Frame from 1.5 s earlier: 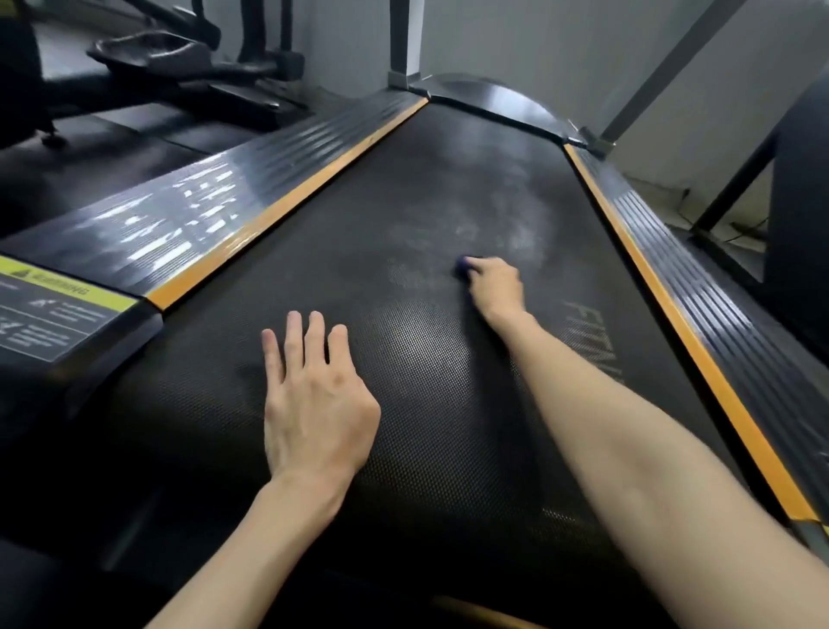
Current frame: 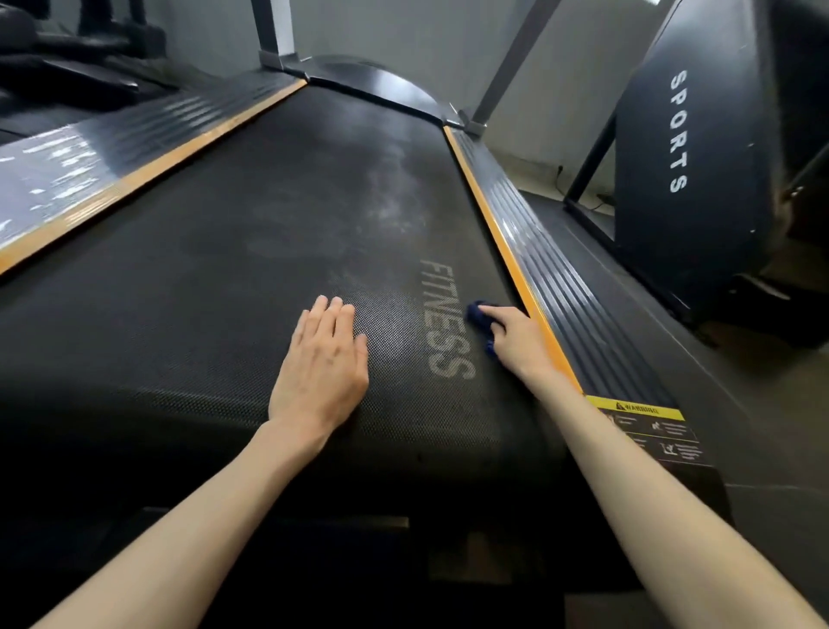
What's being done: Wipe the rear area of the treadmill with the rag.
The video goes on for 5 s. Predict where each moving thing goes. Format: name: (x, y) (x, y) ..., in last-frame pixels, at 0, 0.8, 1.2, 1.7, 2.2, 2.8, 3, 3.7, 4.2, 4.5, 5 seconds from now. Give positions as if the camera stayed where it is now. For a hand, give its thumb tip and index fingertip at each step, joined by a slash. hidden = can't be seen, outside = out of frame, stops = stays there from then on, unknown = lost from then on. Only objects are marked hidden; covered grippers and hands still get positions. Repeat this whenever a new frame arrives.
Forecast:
dark blue rag: (483, 322) (370, 359) (487, 374) (452, 357) (102, 321) (258, 339) (477, 362) (124, 376) (28, 370) (323, 398) (478, 411)
left hand: (358, 332)/(345, 303) (285, 328)/(282, 292) (279, 331)/(282, 293) (159, 340)/(167, 294) outside (138, 324)/(136, 283) (162, 319)/(161, 277) outside outside (17, 389)/(24, 335) outside
right hand: (497, 326)/(481, 308) (372, 366)/(364, 344) (499, 393)/(496, 364) (443, 370)/(448, 346) (137, 333)/(108, 299) (285, 354)/(257, 329) (482, 374)/(473, 343) (91, 428)/(112, 353) (30, 405)/(31, 367) (337, 443)/(327, 383) (486, 440)/(485, 397)

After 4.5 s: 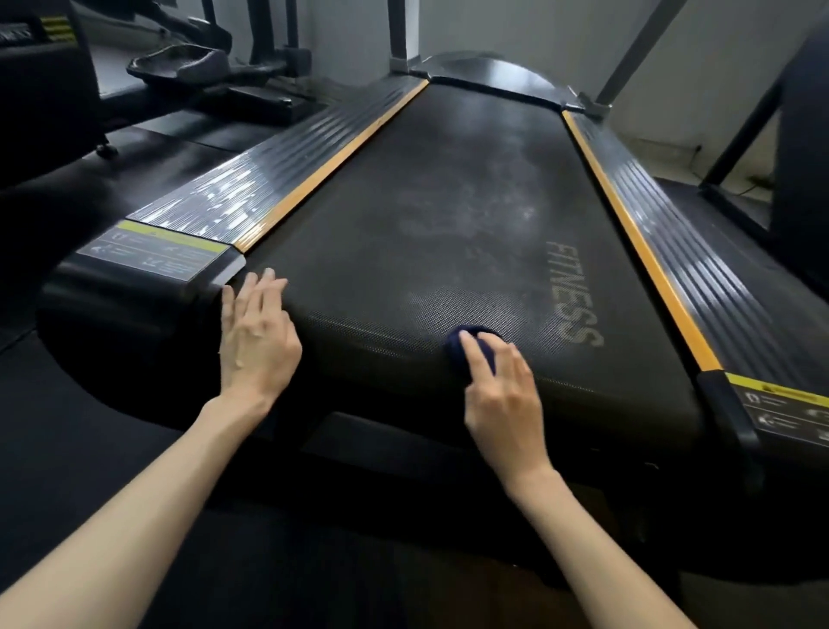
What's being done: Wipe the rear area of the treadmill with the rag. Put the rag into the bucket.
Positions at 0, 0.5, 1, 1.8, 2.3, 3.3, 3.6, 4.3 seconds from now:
dark blue rag: (471, 344) (608, 370) (276, 289) (74, 296) outside outside outside outside
left hand: (275, 315)/(278, 280) (248, 300)/(234, 265) (239, 256)/(245, 242) (52, 261)/(86, 232) outside outside outside outside
right hand: (483, 380)/(474, 332) (617, 395)/(615, 360) (289, 288)/(300, 255) (121, 216)/(139, 245) outside outside outside outside

